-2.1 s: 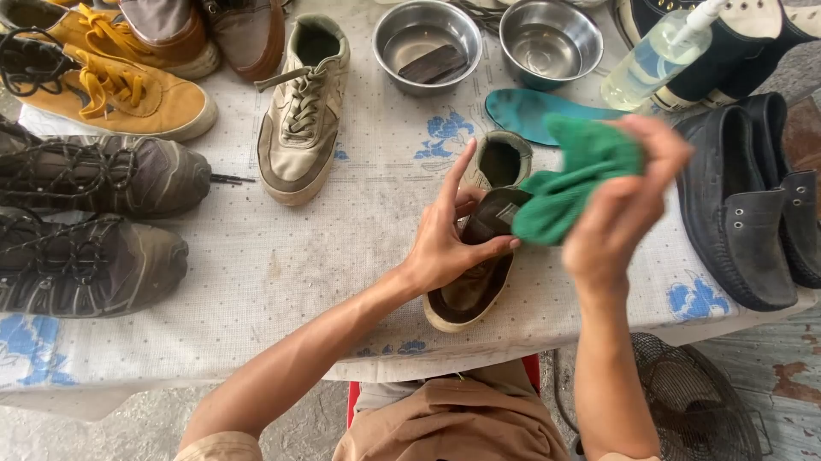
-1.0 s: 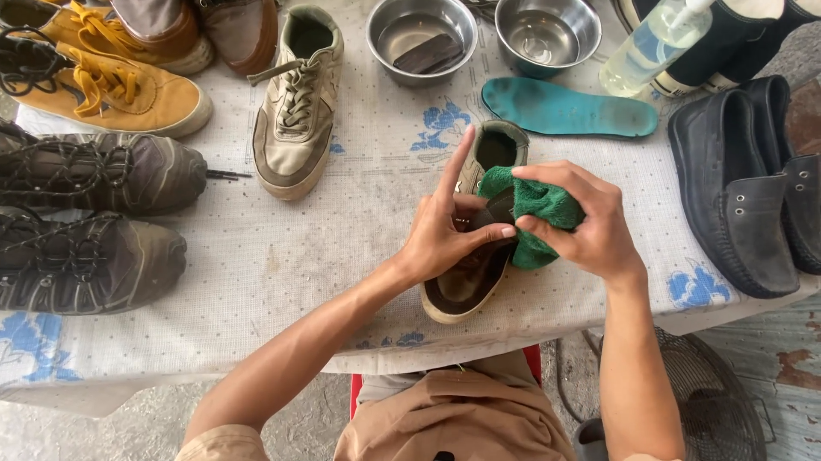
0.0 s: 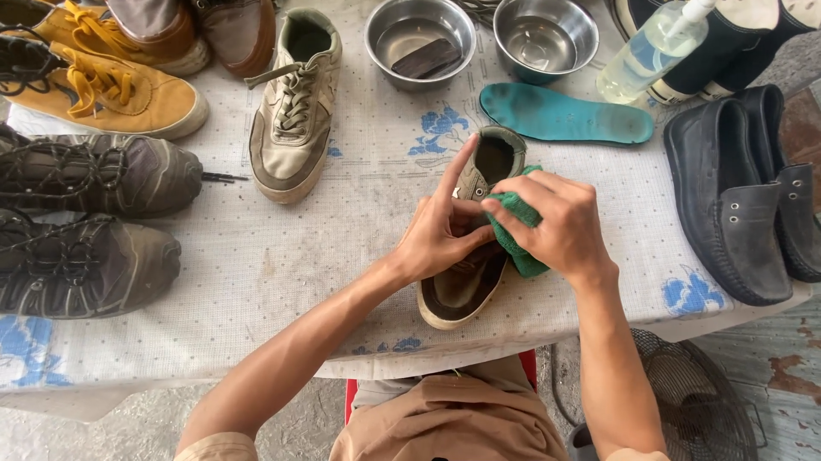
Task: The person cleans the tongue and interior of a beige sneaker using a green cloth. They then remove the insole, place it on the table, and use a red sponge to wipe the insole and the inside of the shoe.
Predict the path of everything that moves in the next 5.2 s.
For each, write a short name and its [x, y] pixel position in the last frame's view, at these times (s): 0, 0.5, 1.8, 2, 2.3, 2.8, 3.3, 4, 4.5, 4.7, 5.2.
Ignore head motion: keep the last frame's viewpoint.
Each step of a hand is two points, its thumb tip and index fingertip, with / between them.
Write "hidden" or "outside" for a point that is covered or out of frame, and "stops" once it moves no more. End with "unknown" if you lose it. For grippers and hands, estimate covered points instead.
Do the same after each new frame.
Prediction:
beige and olive unlaced sneaker: [473, 230] [477, 229] [479, 214] stops
green cloth: [518, 223] [528, 201] [529, 239] [525, 229] [518, 244] [520, 238] [531, 221] [515, 225] [499, 255] [488, 243] [504, 261]
left hand: [496, 229]/[468, 139] [488, 207]/[458, 130] [461, 186]/[437, 128] [488, 212]/[447, 132] [467, 194]/[436, 132] [482, 202]/[448, 126] [465, 182]/[447, 116] [456, 177]/[450, 110] [460, 180]/[452, 126] [462, 183]/[455, 123] [461, 180]/[449, 116]
right hand: [483, 203]/[492, 195] [508, 223]/[522, 159] [504, 241]/[519, 221] [478, 232]/[503, 195] [477, 271]/[476, 238] [486, 249]/[492, 215] [501, 228]/[506, 203] [485, 232]/[488, 207] [474, 285]/[458, 259] [457, 247]/[460, 221] [468, 286]/[468, 260]

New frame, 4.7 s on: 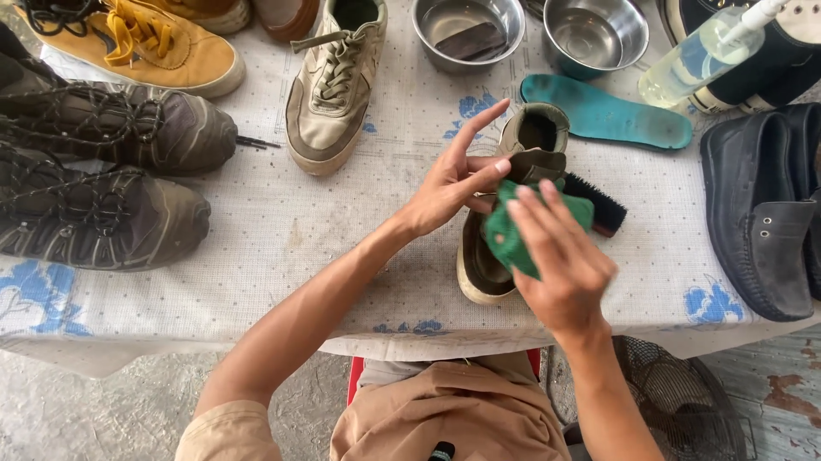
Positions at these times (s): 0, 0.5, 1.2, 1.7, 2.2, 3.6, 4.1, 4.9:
beige and olive unlaced sneaker: [511, 202] [515, 204] [516, 203] [518, 205] [515, 203] [517, 207] [520, 204] [523, 181]
green cloth: [532, 228] [540, 249] [563, 216] [567, 225] [563, 216] [581, 220] [581, 229] [573, 211]
left hand: [505, 167]/[504, 104] [506, 163]/[500, 97] [511, 179]/[503, 109] [514, 183]/[500, 113] [507, 186]/[495, 121] [536, 207]/[500, 123] [536, 209]/[502, 122] [527, 181]/[503, 128]
right hand: [498, 229]/[507, 203] [501, 271]/[502, 246] [550, 187]/[549, 184] [523, 200]/[530, 195] [528, 177]/[539, 176] [545, 177]/[546, 186] [540, 180]/[540, 189] [542, 174]/[539, 188]

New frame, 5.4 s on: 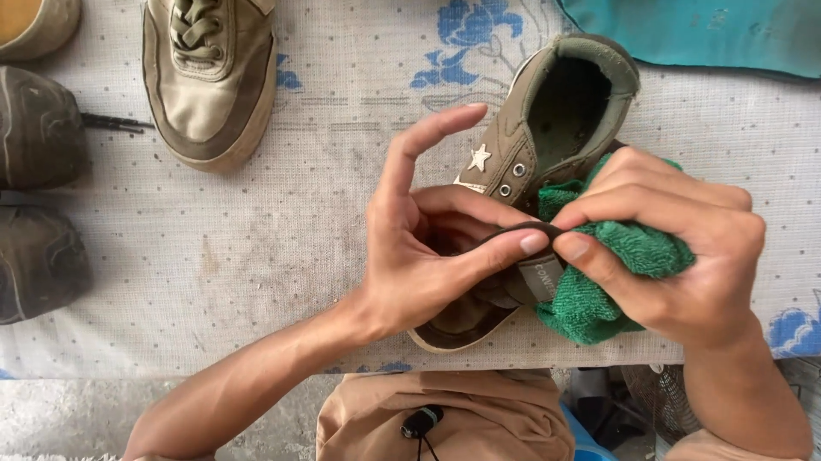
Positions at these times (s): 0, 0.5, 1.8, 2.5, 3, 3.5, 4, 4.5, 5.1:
green cloth: [608, 254] [608, 257] [603, 259] [602, 258] [601, 258] [605, 257] [632, 237] [605, 220] [657, 202]
left hand: [535, 244]/[477, 114] [548, 256]/[491, 109] [512, 241]/[477, 101] [520, 235]/[489, 105] [511, 229]/[493, 111] [511, 229]/[495, 120] [536, 241]/[500, 125] [528, 246]/[504, 125] [527, 231]/[496, 126]
right hand: [552, 230]/[559, 226] [539, 243]/[549, 239] [545, 234]/[554, 230] [542, 223]/[552, 223] [543, 224]/[551, 221] [547, 221]/[554, 218] [666, 224]/[716, 163] [555, 230]/[542, 212] [681, 140]/[674, 134]

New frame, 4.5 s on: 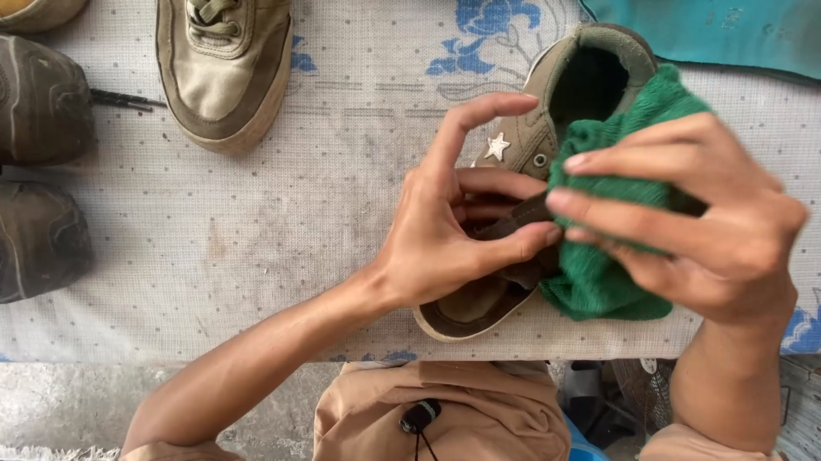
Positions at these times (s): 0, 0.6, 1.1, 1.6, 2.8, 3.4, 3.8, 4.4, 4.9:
beige and olive unlaced sneaker: [534, 184] [535, 192] [520, 197] [524, 200] stops
green cloth: [625, 205] [669, 192] [684, 231] stops
left hand: [545, 231]/[525, 109] [546, 215]/[517, 110] [513, 153]/[472, 98] [509, 148]/[456, 95] [502, 149]/[448, 112] [504, 150]/[450, 114] [504, 150]/[449, 116] [504, 148]/[449, 113] [502, 145]/[447, 106]
right hand: [573, 215]/[560, 198] [696, 131]/[689, 126] [626, 289]/[608, 291] [540, 320]/[517, 300] [562, 306]/[543, 265] [564, 316]/[532, 276] [579, 306]/[542, 314] [565, 336]/[521, 306] [547, 366]/[498, 333]

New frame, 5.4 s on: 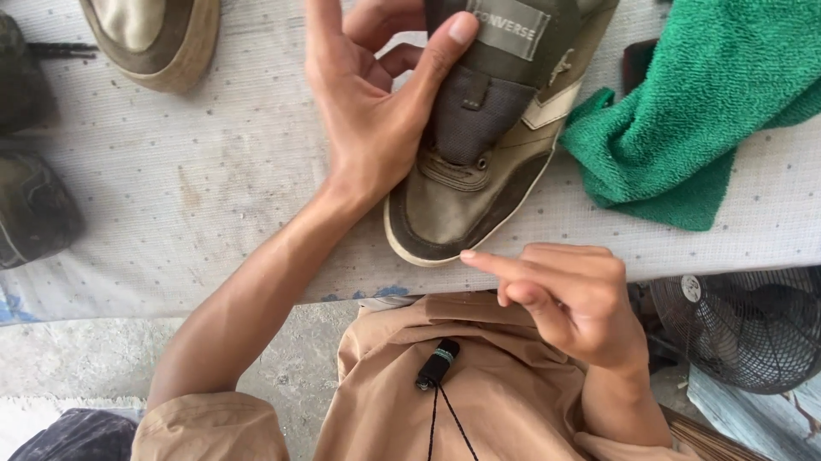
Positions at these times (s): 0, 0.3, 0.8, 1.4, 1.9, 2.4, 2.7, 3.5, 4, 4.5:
beige and olive unlaced sneaker: [494, 96] [487, 99] [471, 105] [474, 107] [480, 102] [474, 122] [466, 129] [450, 131] [457, 125] [464, 118]
left hand: [462, 18]/outside [458, 20]/[402, 6] [440, 27]/[403, 8] [438, 25]/outside [441, 22]/outside [440, 72]/outside [458, 91]/outside [389, 26]/outside [421, 36]/outside [427, 38]/outside
right hand: [518, 287]/[471, 254] [588, 226]/[541, 225] [520, 269]/[538, 188] [525, 276]/[521, 156] [493, 362]/[457, 244] [516, 174]/outside [537, 77]/[553, 4] [530, 79]/[537, 12] [525, 93]/outside [592, 44]/outside

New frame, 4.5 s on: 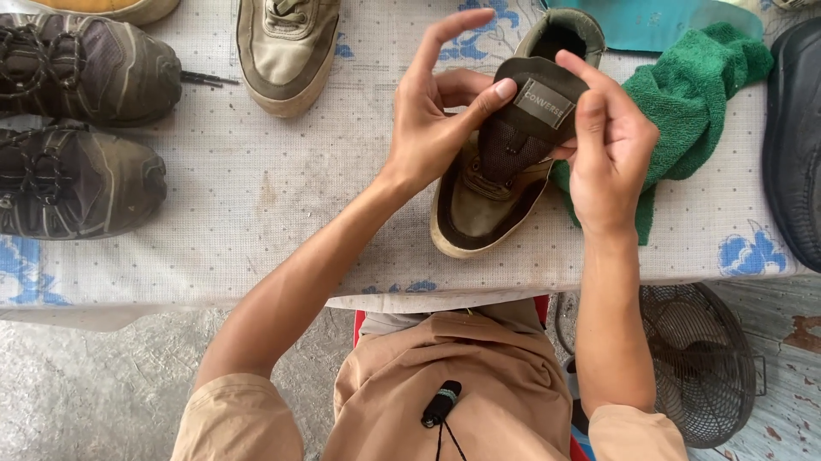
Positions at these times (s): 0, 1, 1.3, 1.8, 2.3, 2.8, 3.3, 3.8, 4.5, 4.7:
left hand: [510, 85]/[485, 16] [537, 124]/[496, 24] [504, 77]/[497, 19] [516, 95]/[493, 15] [510, 87]/[499, 27] [512, 91]/[496, 30] [521, 98]/[505, 41] [520, 100]/[502, 29] [504, 92]/[484, 28] [504, 88]/[486, 27]
right hand: [593, 93]/[567, 56] [542, 122]/[562, 91] [587, 105]/[567, 118] [576, 114]/[553, 109] [535, 129]/[566, 55] [517, 122]/[548, 64] [506, 119]/[542, 78] [525, 122]/[545, 77] [529, 131]/[547, 71] [539, 143]/[566, 68]

